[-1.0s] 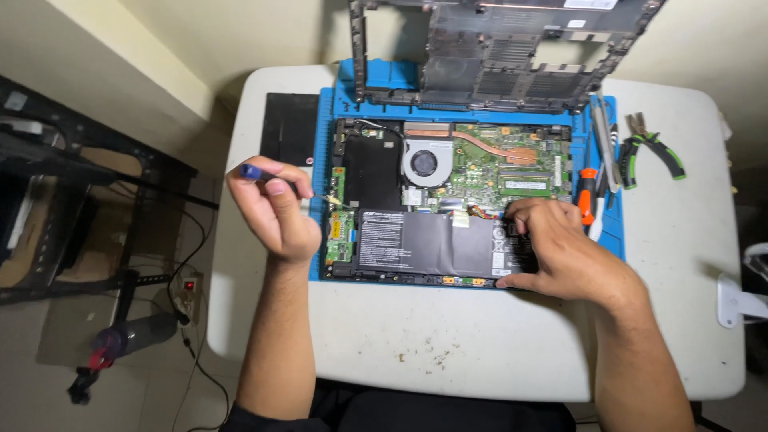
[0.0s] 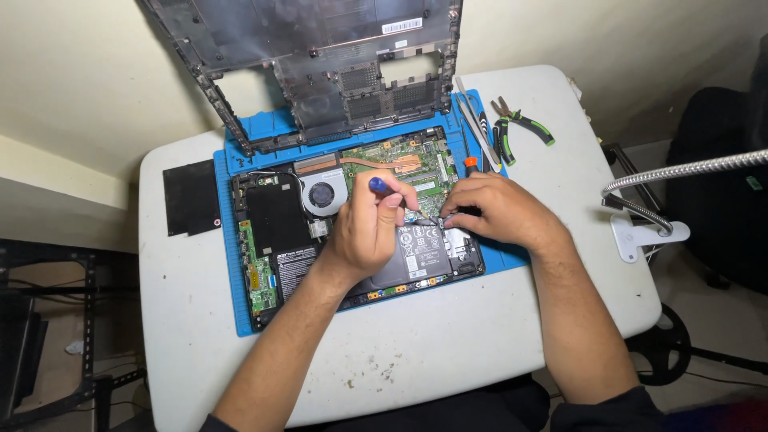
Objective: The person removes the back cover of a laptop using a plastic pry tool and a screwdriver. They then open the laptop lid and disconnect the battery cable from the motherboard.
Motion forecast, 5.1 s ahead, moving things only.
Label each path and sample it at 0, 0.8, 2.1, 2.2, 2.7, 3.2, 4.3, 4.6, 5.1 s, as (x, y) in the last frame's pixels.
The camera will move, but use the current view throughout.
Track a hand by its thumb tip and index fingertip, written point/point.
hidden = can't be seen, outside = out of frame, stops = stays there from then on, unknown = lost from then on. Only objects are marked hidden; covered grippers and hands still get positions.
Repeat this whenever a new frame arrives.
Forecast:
blue-capped precision screwdriver: (384, 190) (415, 176) (476, 176) (477, 176) (471, 187) hidden hidden hidden hidden
left hand: (391, 192)/(396, 191) (423, 179)/(427, 175) (489, 190)/(484, 150) (487, 185)/(499, 127) (470, 189)/(497, 172) (466, 196)/(476, 180) (455, 194)/(481, 180) (462, 184)/(472, 175) (461, 186)/(455, 176)
right hand: (445, 226)/(446, 217) (442, 226)/(445, 220) (453, 197)/(472, 211) (455, 200)/(465, 209) (448, 206)/(454, 190) (460, 193)/(460, 206) (467, 197)/(464, 201) (459, 198)/(466, 192) (472, 174)/(461, 184)

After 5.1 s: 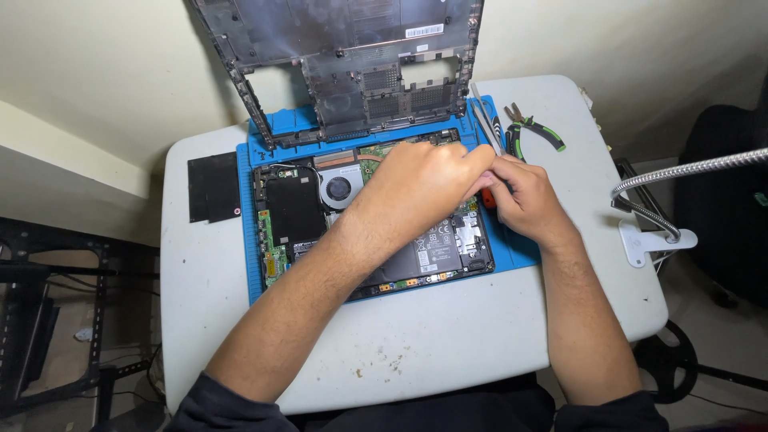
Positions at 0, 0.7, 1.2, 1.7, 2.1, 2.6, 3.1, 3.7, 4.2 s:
left hand: (478, 178)/(472, 169) (399, 178)/(373, 189) (443, 186)/(434, 181) (461, 178)/(461, 167) (464, 178)/(468, 164) (473, 170)/(471, 182) (481, 169)/(478, 185) (499, 164)/(494, 181) (458, 170)/(474, 170)
right hand: (486, 173)/(474, 183) (449, 219)/(450, 217) (457, 218)/(455, 212) (456, 218)/(451, 216) (456, 215)/(451, 214) (463, 219)/(459, 207) (465, 220)/(464, 209) (467, 223)/(471, 213) (469, 223)/(477, 215)

